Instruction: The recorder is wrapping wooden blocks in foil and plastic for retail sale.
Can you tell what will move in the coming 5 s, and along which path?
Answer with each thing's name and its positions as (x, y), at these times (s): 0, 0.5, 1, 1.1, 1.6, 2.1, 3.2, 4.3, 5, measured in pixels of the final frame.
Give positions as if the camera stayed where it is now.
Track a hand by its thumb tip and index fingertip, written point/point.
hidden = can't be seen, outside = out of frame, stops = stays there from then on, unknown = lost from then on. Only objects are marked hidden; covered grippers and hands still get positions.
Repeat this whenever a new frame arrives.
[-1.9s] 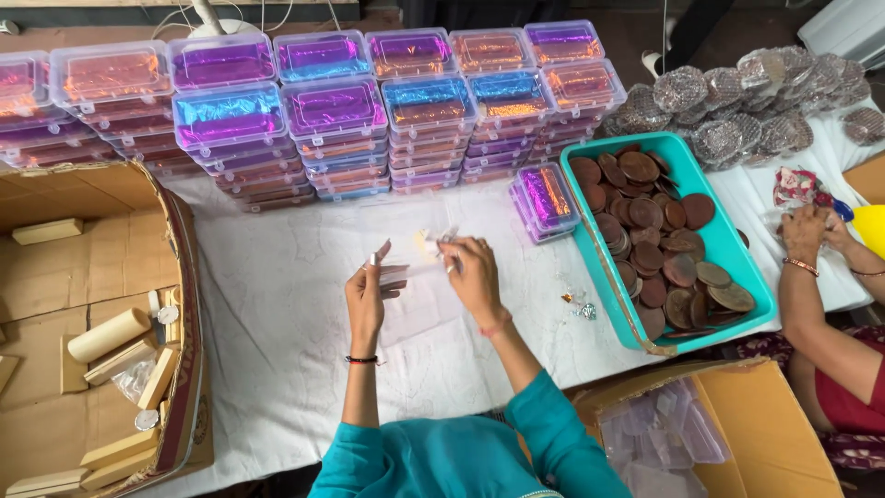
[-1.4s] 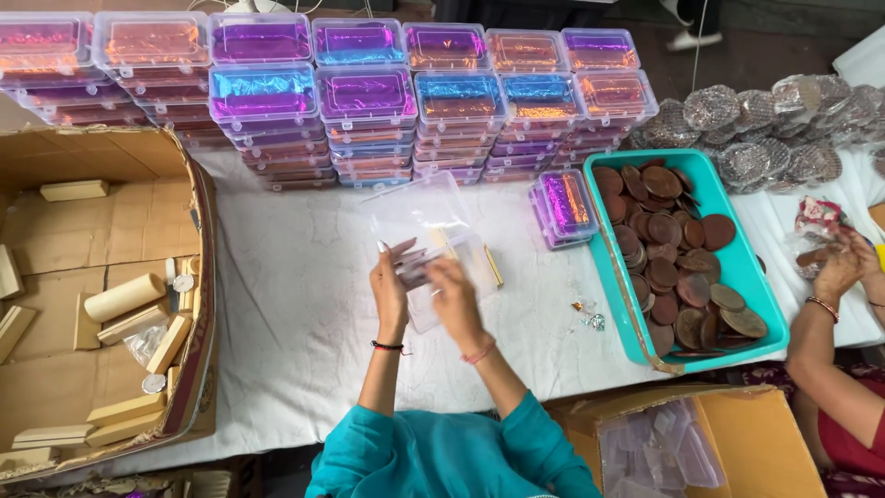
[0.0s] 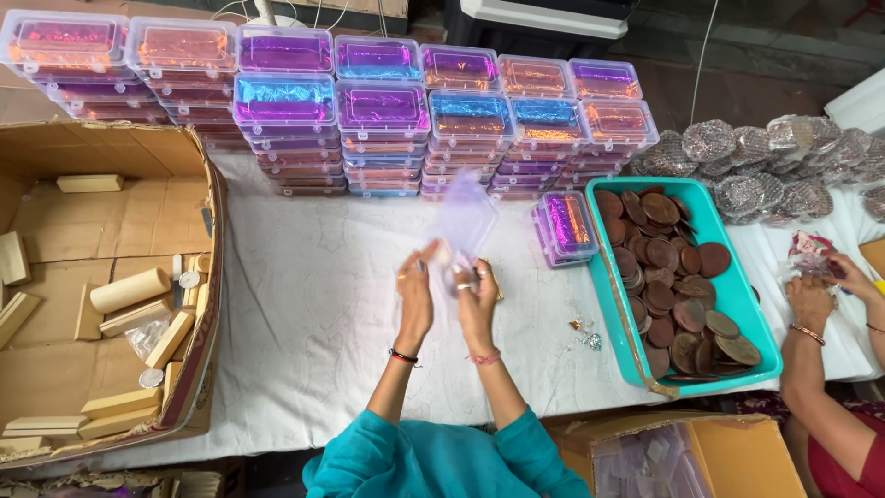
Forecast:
clear hinged plastic box: (463, 232) (450, 271) (452, 267) (457, 268) (467, 265) (466, 264) (452, 264) (448, 280) (415, 241)
white wiping cloth: (460, 279) (530, 270) (483, 255) (458, 251) (458, 252) (451, 254) (458, 228) (434, 230) (422, 273)
left hand: (428, 267)/(445, 243) (424, 269)/(440, 250) (403, 249)/(438, 246) (415, 255)/(442, 257) (426, 263)/(450, 249) (423, 264)/(442, 254) (405, 257)/(429, 251) (413, 265)/(433, 262) (385, 254)/(392, 233)
right hand: (458, 272)/(460, 261) (528, 260)/(529, 260) (473, 265)/(471, 235) (474, 269)/(474, 224) (468, 264)/(470, 230) (463, 266)/(470, 229) (451, 268)/(440, 239) (442, 240)/(427, 211) (409, 297)/(398, 262)

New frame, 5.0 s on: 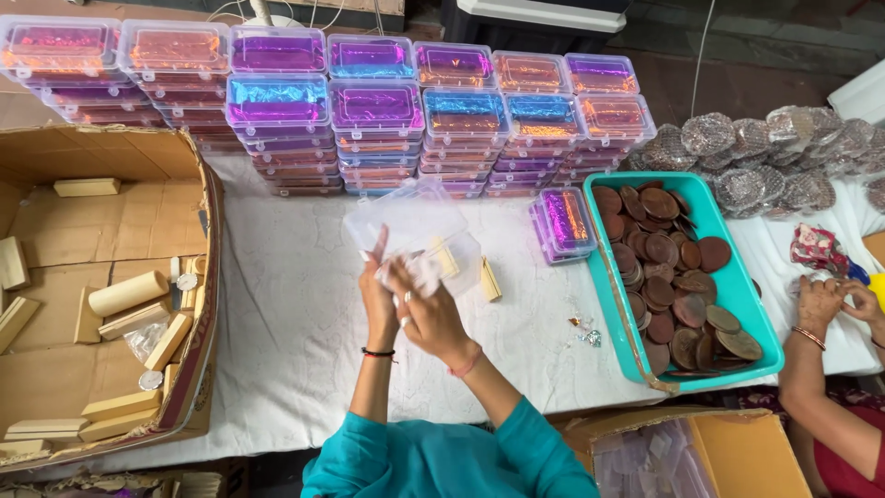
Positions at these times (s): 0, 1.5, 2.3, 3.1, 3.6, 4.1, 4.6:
clear hinged plastic box: (412, 242) (407, 257) (417, 250) (431, 263) (433, 274) (439, 263) (444, 265)
white wiping cloth: (419, 274) (434, 274) (444, 305) (442, 285) (463, 281) (434, 260) (443, 283)
left hand: (382, 256)/(389, 235) (392, 249)/(412, 232) (413, 256)/(428, 239) (436, 273)/(432, 245) (449, 285)/(448, 256) (401, 249)/(431, 245) (415, 255)/(444, 253)
right hand: (406, 299)/(394, 263) (453, 274)/(458, 257) (451, 265)/(456, 250) (448, 300)/(439, 271) (475, 272)/(468, 259) (448, 292)/(438, 258) (450, 288)/(446, 268)

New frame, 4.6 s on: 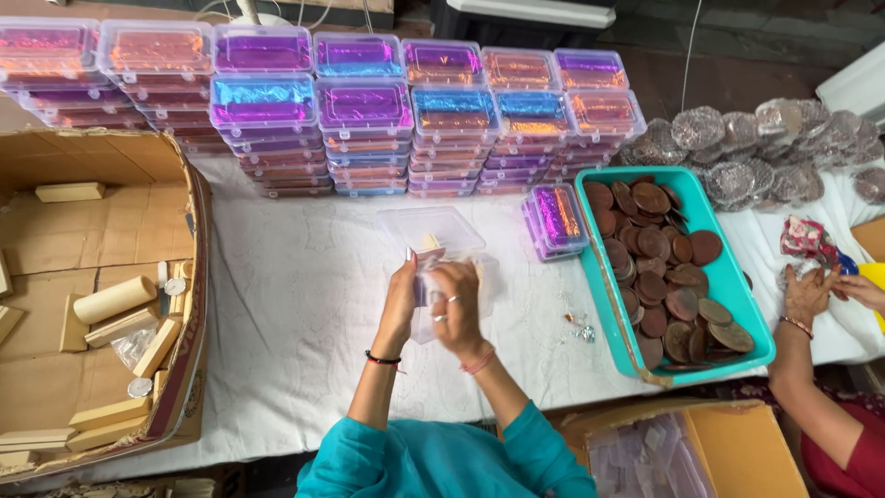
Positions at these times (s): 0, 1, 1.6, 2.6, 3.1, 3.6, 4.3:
clear hinged plastic box: (438, 266) (419, 264) (412, 264) (406, 262) (410, 260) (428, 255) (404, 254)
white wiping cloth: (437, 284) (416, 273) (468, 237) (451, 263) (435, 260) (444, 253) (474, 245)
left hand: (409, 256)/(438, 253) (373, 256)/(408, 253) (381, 255)/(421, 246) (359, 255)/(397, 243) (369, 254)/(410, 246) (377, 251)/(417, 247) (371, 264)/(408, 244)
right hand: (444, 289)/(439, 268) (421, 322)/(404, 313) (465, 263)/(454, 235) (431, 293)/(433, 268) (431, 268)/(432, 232) (440, 279)/(432, 249) (470, 270)/(471, 244)

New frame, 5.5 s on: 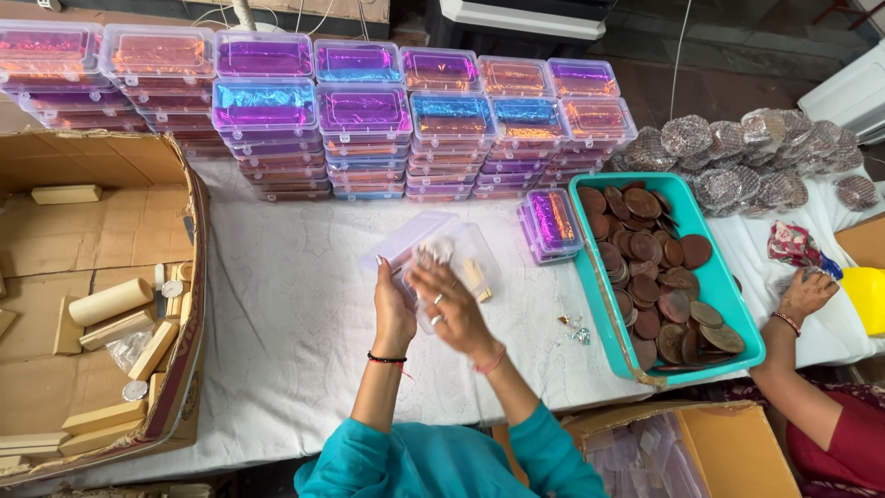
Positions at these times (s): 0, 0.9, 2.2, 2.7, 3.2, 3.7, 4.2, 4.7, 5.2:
clear hinged plastic box: (426, 263) (401, 248) (423, 275) (435, 291) (439, 290) (440, 290) (437, 277) (383, 285) (355, 267)
white wiping cloth: (434, 252) (442, 287) (487, 283) (451, 289) (471, 249) (450, 233) (421, 282) (469, 331) (462, 356)
left hand: (378, 262)/(407, 253) (390, 275)/(415, 248) (405, 266)/(417, 259) (389, 255)/(427, 262) (407, 261)/(443, 266) (412, 265)/(438, 272) (396, 269)/(416, 278) (338, 273)/(369, 275) (318, 237)/(325, 248)
right hand: (431, 299)/(409, 273) (457, 288)/(458, 260) (468, 288)/(480, 271) (465, 286)/(451, 262) (481, 264)/(470, 239) (446, 254)/(442, 241) (421, 286)/(420, 275) (486, 325)/(481, 320) (473, 346)/(473, 352)

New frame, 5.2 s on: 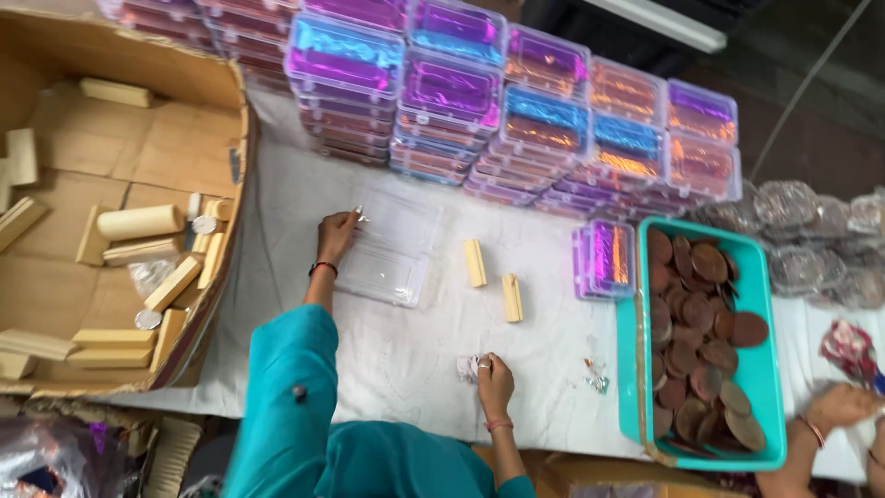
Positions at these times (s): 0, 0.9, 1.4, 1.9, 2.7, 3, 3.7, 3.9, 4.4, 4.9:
clear hinged plastic box: (387, 249) (354, 228) stops
white wiping cloth: (469, 367) (463, 380) (457, 359) (271, 311) (233, 315) stops
orange foil sheet: hidden hidden outside outside (75, 466) (134, 446) (102, 465) (117, 441) (214, 379) (170, 480)
second orange foil sheet: hidden hidden hidden hidden hidden hidden outside (72, 490) outside hidden
left hand: (357, 207)/(361, 219) (374, 297)/(353, 263) (311, 449)/(301, 428) outside (178, 450)/(172, 443) outside outside outside/(91, 492) outside (130, 467)/(115, 467)
right hand: (483, 359)/(481, 365) (472, 375)/(472, 372) (459, 346)/(460, 344) (301, 291)/(295, 283) (114, 438)/(98, 423) (185, 406)/(164, 385) (166, 426)/(155, 421) (174, 416)/(166, 409) (248, 359)/(243, 356) (204, 444)/(187, 445)

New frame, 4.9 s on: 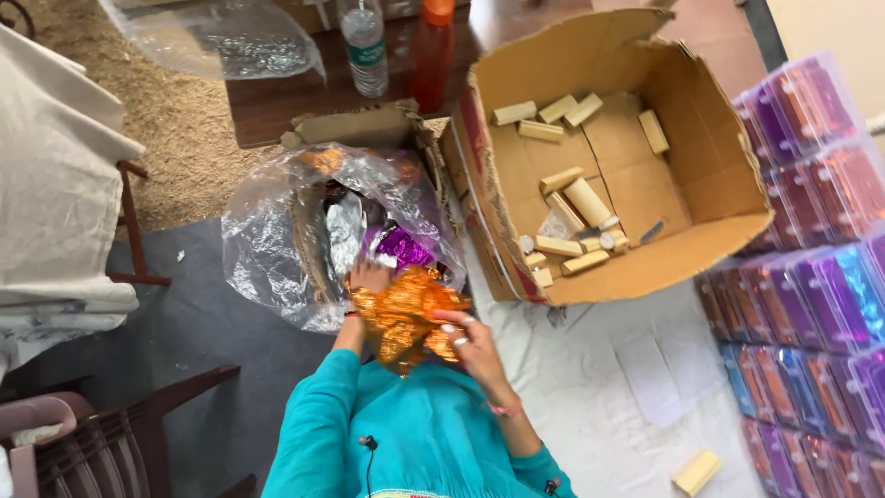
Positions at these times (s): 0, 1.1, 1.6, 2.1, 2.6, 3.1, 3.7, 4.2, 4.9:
orange foil sheet: (411, 318) (448, 313) (498, 349) (512, 316) (539, 265) (553, 235) stops
purple foil sheet: (402, 249) (417, 281) (481, 302) (368, 276) (419, 304) (485, 362) (549, 495) (574, 488) (579, 473)
left hand: (391, 274)/(386, 263) (365, 260)/(364, 240) (452, 306)/(457, 301) (347, 284)/(348, 275) (392, 309)/(400, 295) (468, 347)/(485, 326) (556, 445)/(550, 453) (564, 463)/(576, 443) (561, 461)/(569, 461)
right hand: (446, 332)/(436, 317) (441, 312)/(445, 309) (509, 344)/(515, 339) (518, 364)/(528, 363) (554, 285)/(555, 268) (528, 357)/(527, 344) outside outside (530, 497)/(545, 493)

